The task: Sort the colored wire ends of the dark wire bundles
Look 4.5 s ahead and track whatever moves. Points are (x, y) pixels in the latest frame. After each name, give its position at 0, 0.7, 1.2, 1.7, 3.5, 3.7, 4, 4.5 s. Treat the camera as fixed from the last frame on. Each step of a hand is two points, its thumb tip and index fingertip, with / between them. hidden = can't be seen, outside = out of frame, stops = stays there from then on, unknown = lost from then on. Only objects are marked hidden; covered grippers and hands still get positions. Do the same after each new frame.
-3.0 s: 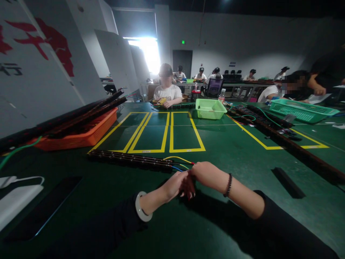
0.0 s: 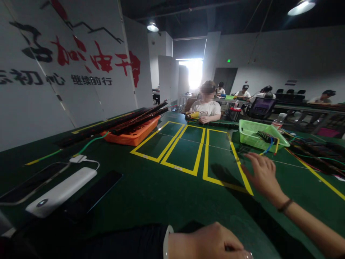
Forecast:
dark wire bundle with green, red and blue ends: hidden hidden (122, 123) (123, 121) (146, 167) (175, 181) (185, 181) (178, 177)
left hand: (249, 252)/outside (136, 130)/(129, 124) (138, 129)/(128, 125) (143, 124)/(130, 118) (68, 175)/(83, 146) (115, 172)/(119, 154) (132, 172)/(136, 160) (129, 158)/(132, 147)
right hand: (245, 165)/(247, 156) (249, 252)/(240, 229) (246, 243)/(236, 229) (248, 244)/(237, 229) (261, 239)/(259, 210) (266, 227)/(268, 202) (269, 224)/(269, 203) (277, 224)/(279, 210)

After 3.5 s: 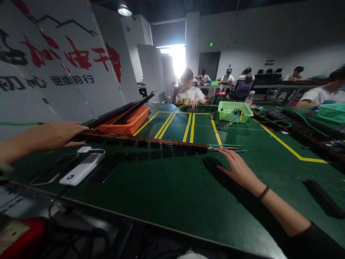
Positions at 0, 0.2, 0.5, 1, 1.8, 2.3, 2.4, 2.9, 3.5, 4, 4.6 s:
dark wire bundle with green, red and blue ends: (143, 142) (165, 147) (173, 149) (169, 147) (151, 148) (151, 146) stops
left hand: (90, 146)/(91, 131) (120, 147)/(120, 137) (133, 149)/(134, 141) (128, 141)/(128, 134) (216, 191)/(217, 203) (207, 165)/(215, 176) (206, 164)/(215, 174) (204, 164)/(211, 167) (201, 166)/(207, 166) (202, 163)/(207, 164) (203, 163)/(208, 165)
right hand: (220, 167)/(219, 152) (226, 164)/(228, 150) (229, 162)/(230, 152) (233, 160)/(236, 154) (203, 169)/(205, 165) (206, 169)/(210, 172) (206, 168)/(210, 173) (204, 164)/(207, 170) (204, 172)/(203, 173) (202, 171)/(205, 169) (214, 170)/(216, 170)

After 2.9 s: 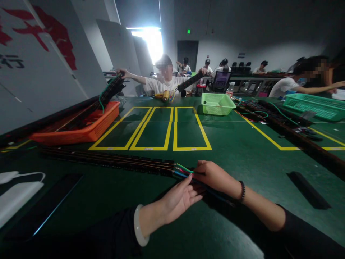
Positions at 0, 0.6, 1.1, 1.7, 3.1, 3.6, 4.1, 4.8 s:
left hand: (194, 176)/(201, 177) (190, 177)/(197, 177) (191, 174)/(197, 176) (192, 175)/(198, 177) (190, 174)/(196, 179) (187, 174)/(193, 180) (188, 174)/(192, 178) (197, 181)/(203, 187)
right hand: (193, 174)/(197, 180) (193, 185)/(193, 185) (192, 186)/(194, 182) (206, 181)/(208, 181) (204, 184)/(209, 187) (203, 167)/(209, 168) (197, 198)/(200, 184) (214, 181)/(203, 183)

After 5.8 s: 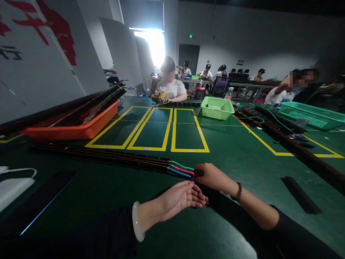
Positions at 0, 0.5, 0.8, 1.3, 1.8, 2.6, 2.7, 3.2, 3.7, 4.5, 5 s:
left hand: (193, 182)/(201, 191) (187, 173)/(195, 176) (187, 173)/(190, 175) (186, 173)/(192, 177) (188, 173)/(192, 174) (187, 174)/(189, 179) (186, 174)/(190, 179) (186, 174)/(190, 179) (183, 174)/(189, 177) (185, 173)/(188, 178) (192, 179)/(198, 181)
right hand: (195, 178)/(197, 179) (196, 177)/(194, 180) (194, 182)/(192, 181) (195, 189)/(199, 184) (201, 184)/(207, 185) (198, 161)/(201, 162) (199, 163)/(202, 163) (194, 192)/(204, 197) (200, 167)/(207, 172) (197, 207)/(187, 183) (210, 179)/(198, 178)

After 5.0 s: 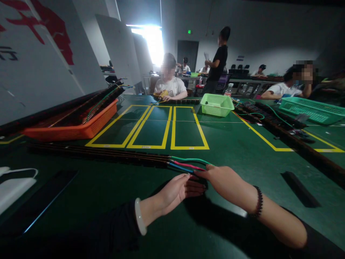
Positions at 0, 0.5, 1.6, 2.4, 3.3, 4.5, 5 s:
left hand: (192, 175)/(198, 177) (192, 175)/(199, 182) (191, 173)/(200, 184) (188, 171)/(191, 173) (189, 170)/(195, 174) (188, 172)/(192, 180) (185, 170)/(191, 175)
right hand: (209, 176)/(197, 175) (197, 165)/(194, 154) (191, 176)/(197, 178) (194, 180)/(190, 178) (205, 169)/(210, 172) (191, 191)/(202, 191) (200, 168)/(208, 173)

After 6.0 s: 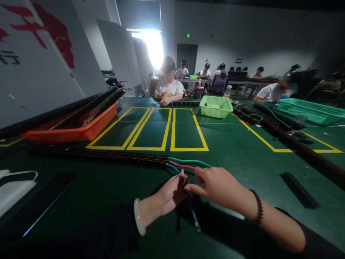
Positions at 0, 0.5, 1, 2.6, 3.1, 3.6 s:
left hand: (184, 172)/(186, 180) (187, 172)/(194, 178) (189, 174)/(198, 182) unknown
right hand: (187, 187)/(198, 182) (207, 188)/(196, 182) (210, 174)/(198, 176) (193, 177)/(202, 180) stops

